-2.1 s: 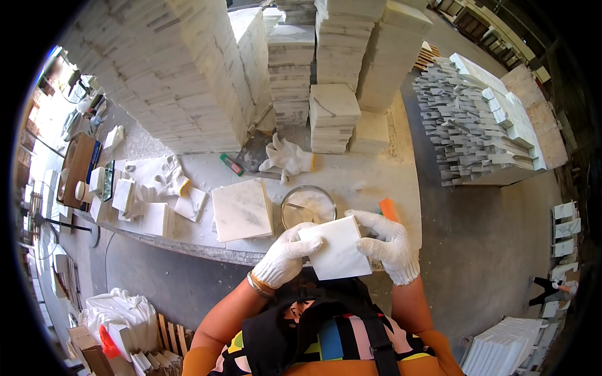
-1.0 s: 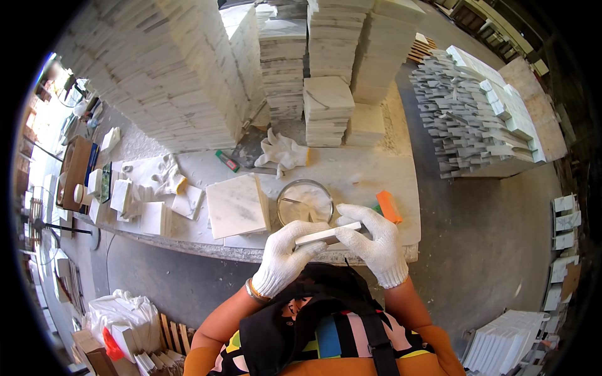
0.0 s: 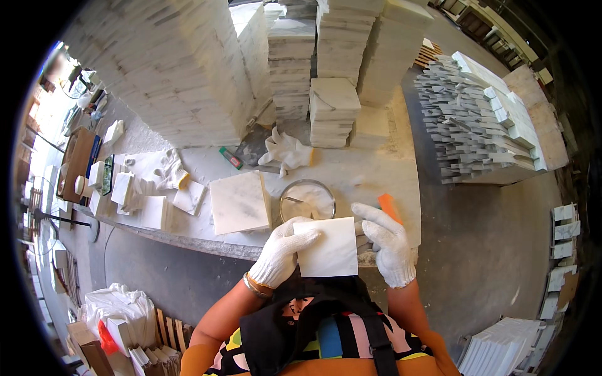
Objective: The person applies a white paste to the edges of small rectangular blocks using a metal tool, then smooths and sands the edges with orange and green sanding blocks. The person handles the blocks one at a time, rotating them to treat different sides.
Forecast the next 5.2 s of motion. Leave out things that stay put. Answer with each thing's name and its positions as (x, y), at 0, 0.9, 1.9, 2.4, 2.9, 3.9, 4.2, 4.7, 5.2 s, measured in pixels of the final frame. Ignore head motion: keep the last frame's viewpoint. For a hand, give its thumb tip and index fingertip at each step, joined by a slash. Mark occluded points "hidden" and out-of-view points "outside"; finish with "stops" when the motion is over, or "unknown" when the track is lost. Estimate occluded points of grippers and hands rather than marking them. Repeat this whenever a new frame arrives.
white square marble tile: (326, 247) (342, 237) (337, 236) (347, 251) (352, 244) (303, 245) (271, 239) (246, 216) (245, 197)
left hand: (316, 233)/(319, 226) (313, 223)/(326, 222) (311, 231)/(320, 227) (308, 230)/(324, 231) (322, 245)/(331, 245) (276, 231)/(287, 226) (255, 214)/(261, 192) (225, 203)/(234, 180) (247, 227)/(233, 168)
right hand: (368, 227)/(358, 211) (367, 228)/(361, 213) (368, 254)/(357, 236) (357, 250)/(353, 232) (364, 243)/(361, 225) (344, 252)/(331, 245) (301, 250)/(291, 249) (266, 238)/(266, 253) (275, 224)/(273, 238)

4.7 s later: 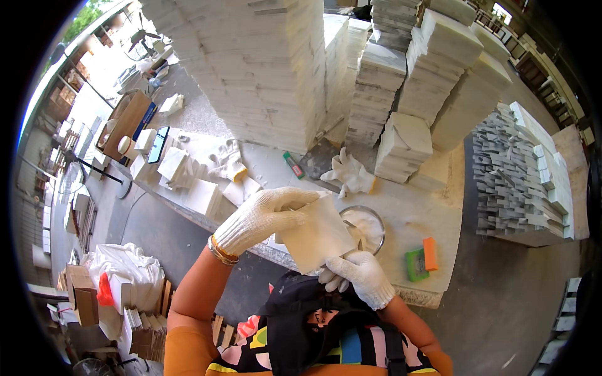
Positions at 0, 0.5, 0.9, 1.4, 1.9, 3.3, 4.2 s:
white square marble tile: (317, 234) (317, 215) (320, 215) (334, 207) (338, 207) (311, 228) (319, 219)
green sanding block: (417, 265) (417, 265) (417, 265) (417, 265) (421, 254) (340, 236) (339, 252)
left hand: (305, 220)/(314, 198) (312, 243)/(309, 184) (314, 254)/(313, 185) (323, 234)/(339, 189) (330, 239)/(339, 191) (319, 259)/(330, 204) (322, 255)/(326, 202)
right hand: (331, 258)/(323, 270) (339, 246)/(330, 257) (372, 232)/(373, 231) (418, 249)/(419, 250) (430, 257)/(438, 250) (340, 256)/(341, 219) (338, 269)/(338, 233)

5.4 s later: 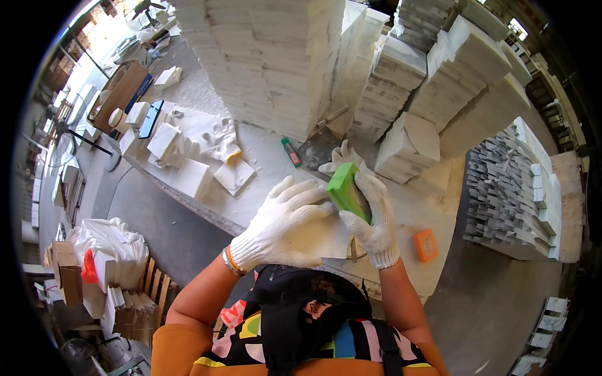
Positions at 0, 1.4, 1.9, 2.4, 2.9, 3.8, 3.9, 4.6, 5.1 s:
white square marble tile: (320, 231) (328, 229) (333, 229) (327, 227) (315, 237) (312, 231) (311, 230) (314, 232) (317, 235)
green sanding block: (348, 192) (360, 186) (371, 173) (392, 235) (379, 227) (343, 193) (344, 195) (340, 251) (345, 238)
left hand: (316, 254)/(328, 209) (323, 251)/(336, 208) (330, 262)/(343, 209) (329, 253)/(335, 204) (305, 262)/(321, 210) (308, 258)/(320, 201) (308, 258)/(319, 200) (313, 256)/(325, 204) (318, 260)/(332, 205)
right hand: (341, 223)/(356, 184) (350, 217)/(369, 176) (369, 194)/(380, 159) (402, 242)/(393, 215) (377, 241)/(382, 208) (335, 220)/(353, 177) (336, 224)/(354, 181) (333, 272)/(347, 236) (336, 264)/(350, 228)

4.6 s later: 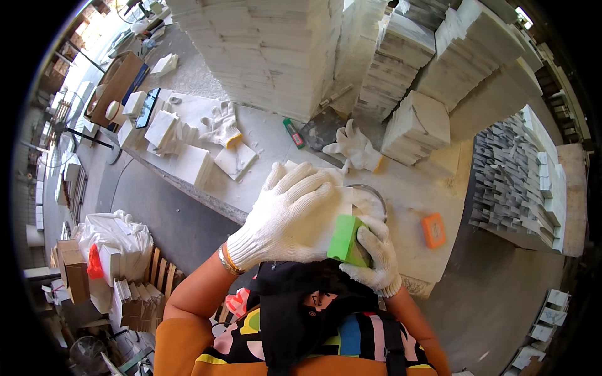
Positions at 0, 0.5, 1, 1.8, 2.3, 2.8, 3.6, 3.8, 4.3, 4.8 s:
white square marble tile: (320, 221) (324, 224) (320, 227) (329, 222) (335, 206) (327, 210) (331, 208) (329, 198) (325, 202) (325, 203)
green sanding block: (348, 241) (354, 226) (353, 219) (393, 171) (393, 217) (358, 231) (360, 189) (357, 219) stops
left hand: (319, 247)/(331, 190) (325, 251)/(339, 192) (328, 256)/(340, 195) (325, 248)/(345, 191) (322, 242)/(323, 171) (321, 241)/(342, 188) (325, 231)/(341, 182) stops
right hand: (340, 263)/(356, 224) (344, 255)/(359, 216) (345, 246)/(355, 207) (388, 190)/(401, 155) (394, 232)/(398, 199) (352, 257)/(367, 211) (353, 221)/(367, 174) (348, 247)/(359, 207) stops

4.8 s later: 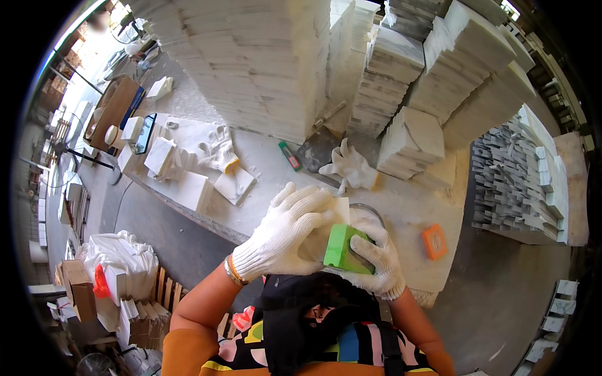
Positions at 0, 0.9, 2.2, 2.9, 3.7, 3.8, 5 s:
white square marble tile: (319, 234) (331, 237) (328, 248) (331, 355) outside outside outside
green sanding block: (349, 249) (389, 197) (351, 268) hidden hidden hidden hidden
left hand: (318, 261)/(332, 217) (326, 266)/(340, 220) (329, 280)/(335, 218) (332, 334)/(323, 316) outside outside outside
right hand: (343, 272)/(350, 239) (392, 212)/(395, 177) (344, 286)/(355, 261) (308, 323)/(308, 288) outside outside outside/(343, 375)

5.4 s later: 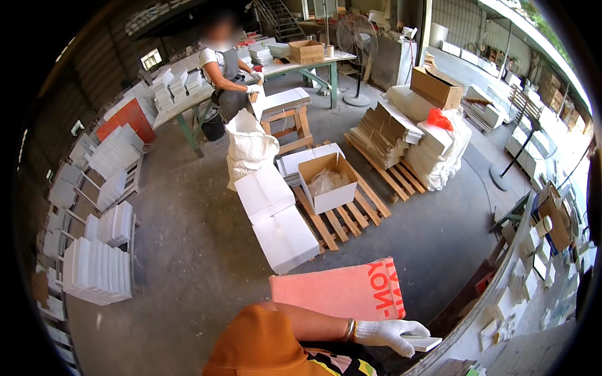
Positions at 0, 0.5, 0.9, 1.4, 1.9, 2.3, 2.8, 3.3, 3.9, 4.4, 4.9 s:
white square marble tile: (421, 343) (429, 344) (456, 327) (474, 342) (494, 327) (452, 354) (414, 361) (433, 356) (473, 361) (486, 365) (487, 358)
left hand: (408, 354)/(428, 338) (416, 350)/(430, 335) (450, 337)/(450, 322) (470, 350)/(472, 335) (492, 332)/(491, 324) (437, 364)/(461, 348) (391, 368)/(428, 345) (420, 347)/(445, 326) (477, 353)/(473, 353) (472, 367)/(479, 362) (486, 353)/(490, 349)
right hand: outside/(468, 368) outside/(461, 375) outside outside outside outside (418, 358)/(416, 350) (431, 368)/(433, 356) (477, 368)/(471, 362) (504, 362)/(511, 355) outside

